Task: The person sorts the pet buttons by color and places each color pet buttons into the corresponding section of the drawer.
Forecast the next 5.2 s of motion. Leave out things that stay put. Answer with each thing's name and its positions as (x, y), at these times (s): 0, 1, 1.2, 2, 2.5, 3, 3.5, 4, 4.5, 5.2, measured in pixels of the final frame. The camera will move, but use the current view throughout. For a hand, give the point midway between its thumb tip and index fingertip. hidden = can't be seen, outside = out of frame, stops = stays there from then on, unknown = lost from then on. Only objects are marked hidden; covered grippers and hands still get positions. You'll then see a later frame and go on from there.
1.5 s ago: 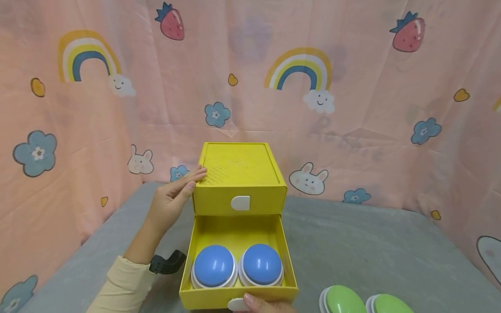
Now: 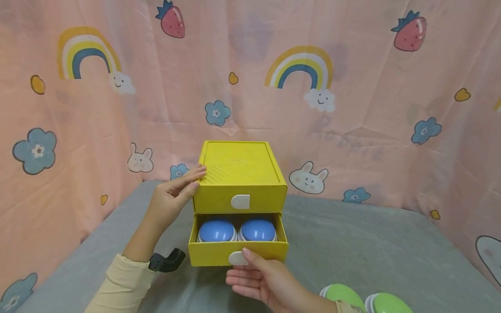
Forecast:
yellow drawer with white handle: (238, 246) (237, 231) (237, 229) (237, 226) stops
left hand: (211, 178) (211, 178) (211, 178) (215, 183) stops
right hand: (245, 256) (244, 231) (245, 228) (245, 226) (244, 226) (244, 224) (243, 226) (243, 229) (238, 250) (246, 252)

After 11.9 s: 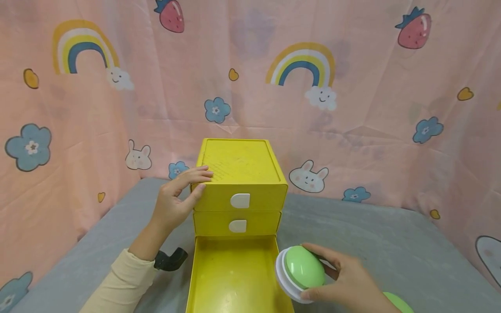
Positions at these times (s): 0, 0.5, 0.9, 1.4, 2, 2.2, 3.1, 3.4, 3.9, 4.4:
green pet button with white base: (301, 272) (267, 276) (248, 278) (227, 280) (217, 283) (216, 284) (216, 289) stops
right hand: (309, 263) (276, 267) (254, 272) (234, 275) (224, 279) (223, 279) (296, 261) (328, 262) unknown

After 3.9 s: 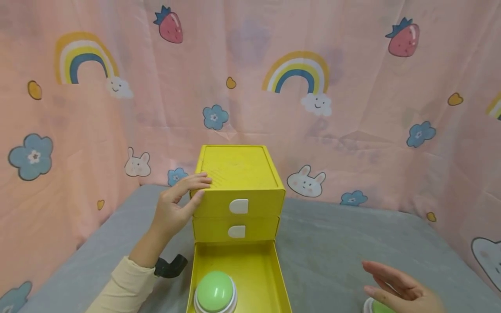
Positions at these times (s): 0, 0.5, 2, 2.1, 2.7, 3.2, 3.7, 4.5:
green pet button with white base: (382, 308) (382, 308) hidden hidden (325, 284) (279, 275) (258, 279) (258, 292)

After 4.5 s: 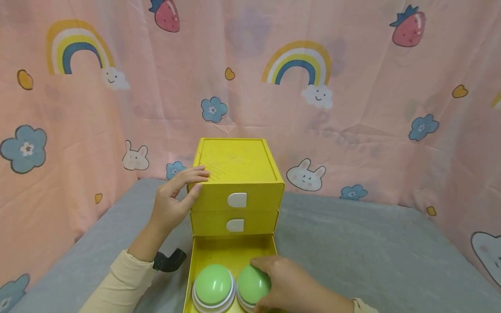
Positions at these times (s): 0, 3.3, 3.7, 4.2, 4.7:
yellow drawer with white handle: (236, 276) hidden (234, 266) (234, 255) (234, 247)
green pet button with white base: (214, 288) hidden (214, 252) (216, 242) hidden
green pet button with white base: (256, 287) hidden (252, 251) (251, 242) hidden

